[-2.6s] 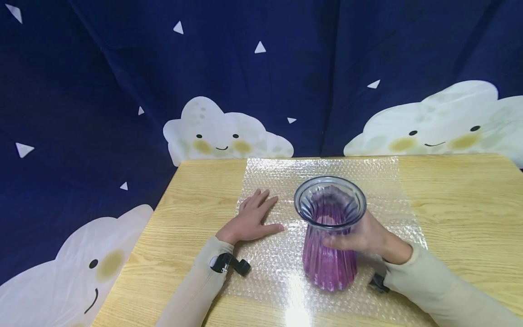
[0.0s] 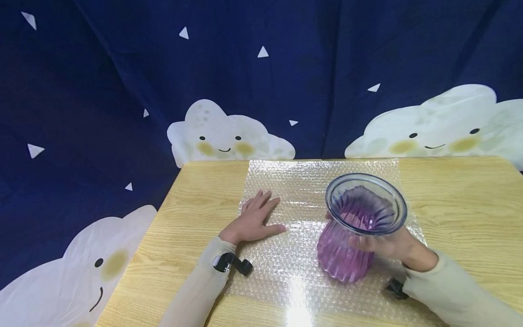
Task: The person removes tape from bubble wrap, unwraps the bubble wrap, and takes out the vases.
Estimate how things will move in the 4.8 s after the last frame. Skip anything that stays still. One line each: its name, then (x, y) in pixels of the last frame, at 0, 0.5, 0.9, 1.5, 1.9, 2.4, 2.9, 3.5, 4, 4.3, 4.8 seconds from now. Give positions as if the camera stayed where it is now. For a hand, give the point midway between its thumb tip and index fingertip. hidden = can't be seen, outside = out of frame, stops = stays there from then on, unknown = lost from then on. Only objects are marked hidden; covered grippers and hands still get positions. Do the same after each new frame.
purple ribbed glass vase: (355, 230) (372, 221) (387, 212) (410, 202) (422, 196) (440, 187) (451, 184) (462, 180) (470, 180) (473, 179) (475, 180)
right hand: (345, 221) (359, 210) (375, 198) (400, 187) (414, 180) (432, 168) (446, 163) (458, 157) (469, 157) (474, 156) (476, 156)

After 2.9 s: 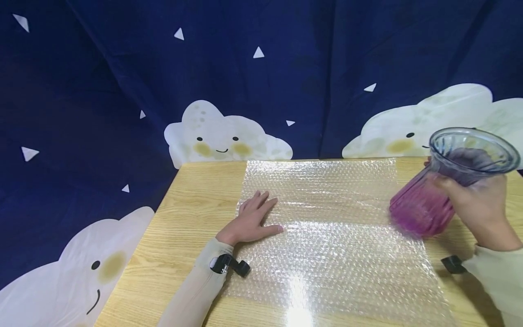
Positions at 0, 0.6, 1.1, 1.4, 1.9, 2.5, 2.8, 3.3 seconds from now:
purple ribbed glass vase: (446, 184) (458, 180) (466, 180) (470, 179) (471, 179) (472, 179) (472, 179) hidden
right hand: (441, 163) (454, 157) (465, 157) (471, 156) stops

